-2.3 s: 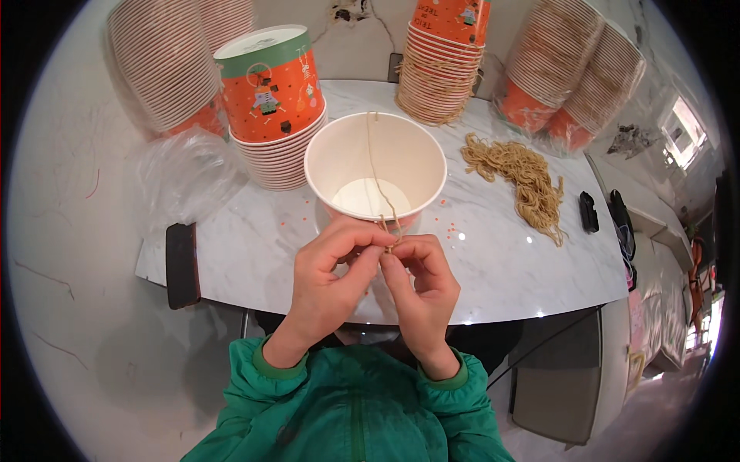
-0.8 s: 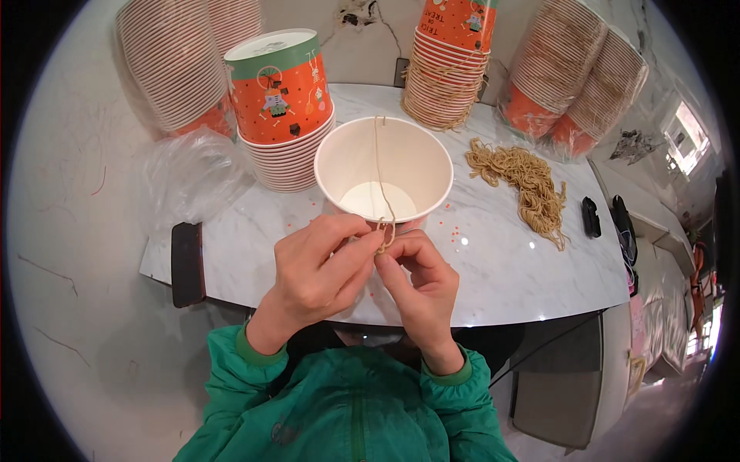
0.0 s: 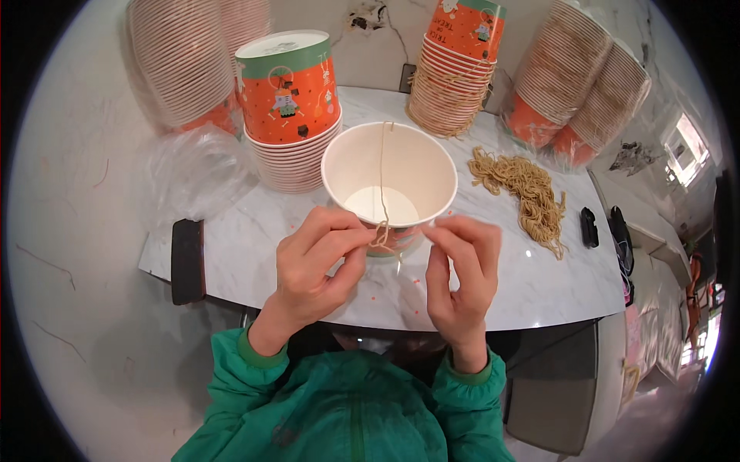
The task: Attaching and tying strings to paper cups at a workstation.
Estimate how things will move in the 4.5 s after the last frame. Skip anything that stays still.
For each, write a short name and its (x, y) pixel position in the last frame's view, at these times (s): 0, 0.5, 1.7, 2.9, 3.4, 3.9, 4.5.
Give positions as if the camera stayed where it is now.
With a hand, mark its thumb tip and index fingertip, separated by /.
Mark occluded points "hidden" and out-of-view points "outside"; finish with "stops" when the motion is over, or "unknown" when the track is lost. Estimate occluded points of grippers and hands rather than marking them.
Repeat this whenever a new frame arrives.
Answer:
orange and green paper cup: (388, 185) (388, 185) (393, 175) (416, 89) outside outside (468, 23)
piece of twine: (383, 199) (395, 184) (424, 196) hidden hidden hidden hidden
left hand: (356, 244)/(367, 233) (373, 245)/(380, 224) (355, 218)/(364, 199) (304, 205)/(308, 177) (320, 214)/(327, 189) (323, 214)/(331, 190) (327, 212)/(334, 191)
right hand: (429, 258)/(421, 232) (409, 234)/(405, 212) (482, 204)/(482, 189) (469, 77)/(469, 71) (492, 11)/(483, 13) (488, 34)/(482, 36) (421, 141)/(425, 151)

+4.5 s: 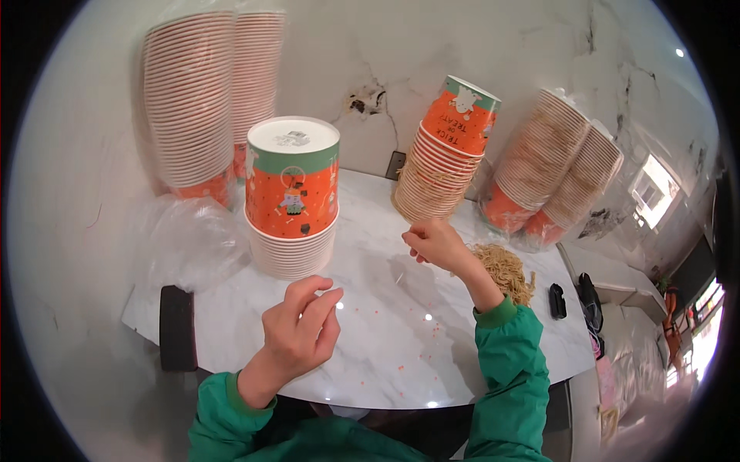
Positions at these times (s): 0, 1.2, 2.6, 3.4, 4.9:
orange and green paper cup: (293, 178) (296, 167) (405, 312) (396, 308) (389, 313)
left hand: (325, 307)/(336, 293) (306, 274)/(304, 242) (369, 274)/(373, 263) (363, 256)/(365, 247) (368, 272)/(390, 257)
right hand: (407, 235)/(409, 243) (321, 139)/(317, 129) (452, 285)/(435, 277) (447, 272)/(432, 268) (418, 291)/(399, 263)

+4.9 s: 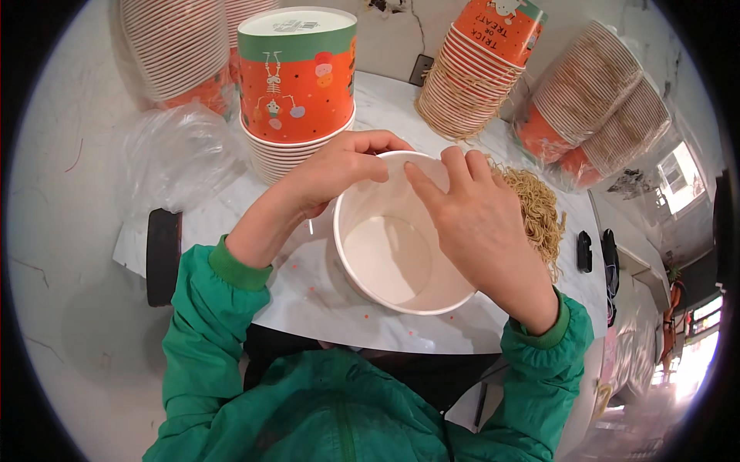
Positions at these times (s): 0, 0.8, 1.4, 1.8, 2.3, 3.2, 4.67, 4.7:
orange and green paper cup: (405, 233) (429, 225) (425, 168) (419, 166) stops
piece of twine: hidden hidden hidden hidden (434, 234) (424, 293) (503, 294) (502, 294)
left hand: (381, 179)/(410, 164) (408, 309)/(442, 281) (415, 216)/(428, 204) (385, 208)/(416, 188) (406, 244)/(439, 224) (363, 302)/(364, 304) (404, 248)/(399, 250) (399, 231)/(397, 230)
right hand: (443, 209)/(422, 171) (544, 212)/(541, 208) (521, 176)/(521, 174) (500, 166)/(502, 168) (449, 244)/(451, 236) (485, 292)/(485, 284) (425, 267)/(430, 261) (428, 265)/(433, 260)

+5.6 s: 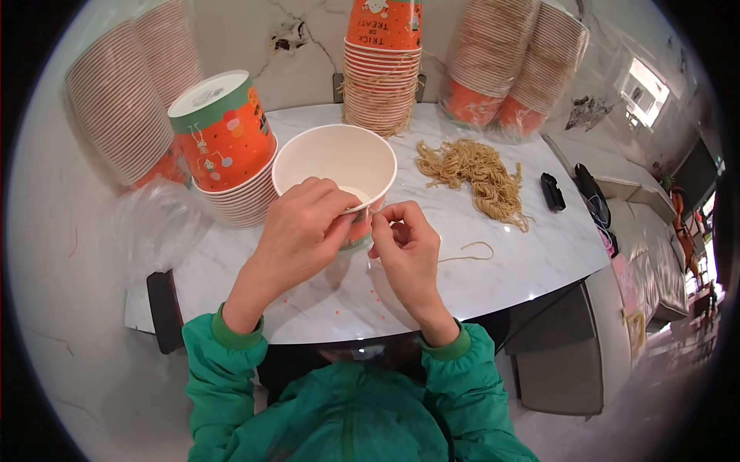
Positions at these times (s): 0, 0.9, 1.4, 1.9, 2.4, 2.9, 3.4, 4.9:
orange and green paper cup: (338, 176) (326, 187) (306, 196) (322, 166) stops
piece of twine: (457, 258) (451, 258) (451, 253) (356, 247) (350, 241) (346, 215) (348, 212) (338, 215)
left hand: (348, 217)/(352, 208) (356, 210)/(363, 212) (348, 204)/(345, 207) (322, 272)/(320, 262) (308, 246)/(307, 242) (337, 230)/(332, 222) (351, 225)/(345, 223) (336, 223)/(338, 217)
right hand: (374, 219)/(378, 220) (366, 217)/(372, 220) (371, 216)/(364, 221) (345, 263)/(332, 252) (342, 254)/(334, 253) (349, 250)/(344, 246) (355, 235)/(352, 230) (346, 205)/(331, 195)

